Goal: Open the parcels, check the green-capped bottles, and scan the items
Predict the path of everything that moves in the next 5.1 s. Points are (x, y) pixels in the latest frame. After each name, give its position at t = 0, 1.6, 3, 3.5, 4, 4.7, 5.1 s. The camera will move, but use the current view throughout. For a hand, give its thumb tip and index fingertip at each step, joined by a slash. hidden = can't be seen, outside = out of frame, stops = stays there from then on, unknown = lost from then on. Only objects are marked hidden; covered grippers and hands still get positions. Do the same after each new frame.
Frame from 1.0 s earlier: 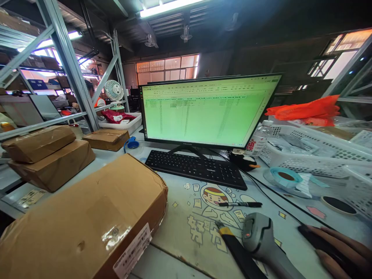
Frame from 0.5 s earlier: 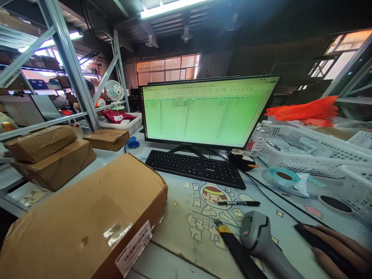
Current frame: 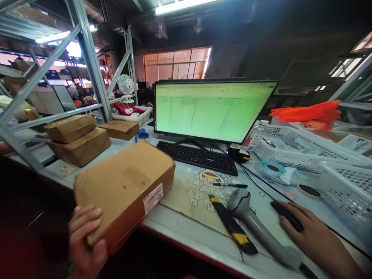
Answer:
brown cardboard box: (124, 192) (108, 157) (111, 175) (111, 175) (110, 177) (79, 209) (102, 191)
black and yellow utility knife: (231, 225) (146, 145) (169, 168) (166, 173) (186, 195) (188, 200) (158, 204)
right hand: (278, 214)/(275, 201) (140, 136)/(141, 143) (160, 162)/(159, 153) (156, 166)/(153, 156) (176, 185)/(175, 170) (179, 191)/(178, 173) (152, 190)/(151, 171)

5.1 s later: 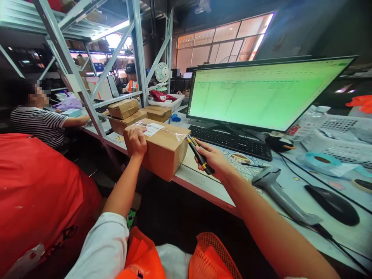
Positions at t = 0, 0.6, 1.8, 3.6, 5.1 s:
brown cardboard box: (158, 146) (158, 146) (155, 147) (158, 147) (159, 126)
black and yellow utility knife: (199, 155) (213, 162) hidden (210, 161) (210, 161)
left hand: (139, 130)/(147, 131) (140, 133)/(146, 135) (140, 134)/(144, 139) (146, 149)/(144, 150) (126, 140)/(130, 145)
right hand: (195, 147)/(192, 138) (204, 150)/(204, 140) unknown

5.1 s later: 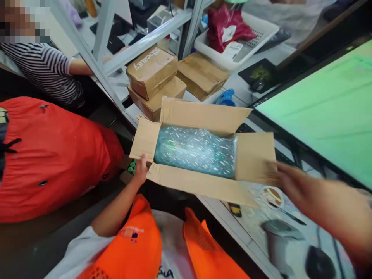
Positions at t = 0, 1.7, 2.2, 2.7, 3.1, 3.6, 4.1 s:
brown cardboard box: (198, 157) (288, 174) stops
blue bubble wrap sheet: (196, 151) hidden hidden hidden hidden hidden outside
green-capped bottle: hidden (201, 151) (211, 145) (236, 129) (283, 164) (371, 207) outside
left hand: (150, 155)/(153, 152) (182, 152)/(188, 143) unknown

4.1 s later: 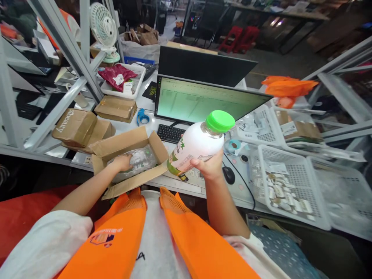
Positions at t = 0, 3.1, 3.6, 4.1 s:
brown cardboard box: (131, 161) (122, 160) (131, 156) (131, 156)
green-capped bottle: (198, 145) (193, 155) stops
green-capped bottle: hidden (118, 170) (128, 169) (134, 168)
clear plastic packing wrap: (138, 161) (123, 155) stops
left hand: (132, 167)/(131, 157) (82, 141)/(86, 142) unknown

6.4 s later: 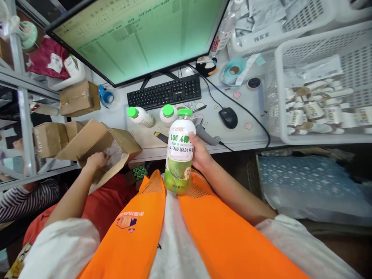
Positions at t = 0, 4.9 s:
green-capped bottle: (180, 152) (160, 188)
left hand: (107, 154)/(103, 160) (152, 199)/(171, 182)
right hand: (189, 132)/(178, 133) (179, 222)/(174, 224)

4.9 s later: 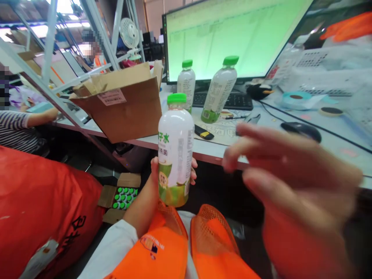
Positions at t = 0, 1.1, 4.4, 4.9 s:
green-capped bottle: (220, 91) (222, 87) (197, 2) outside
green-capped bottle: (176, 151) (118, 100) hidden (106, 2)
clear plastic packing wrap: hidden (134, 106) hidden outside
left hand: (155, 155)/(195, 162) (118, 94)/(121, 87) unknown
right hand: (234, 169)/(233, 135) (218, 77)/(222, 66) outside outside

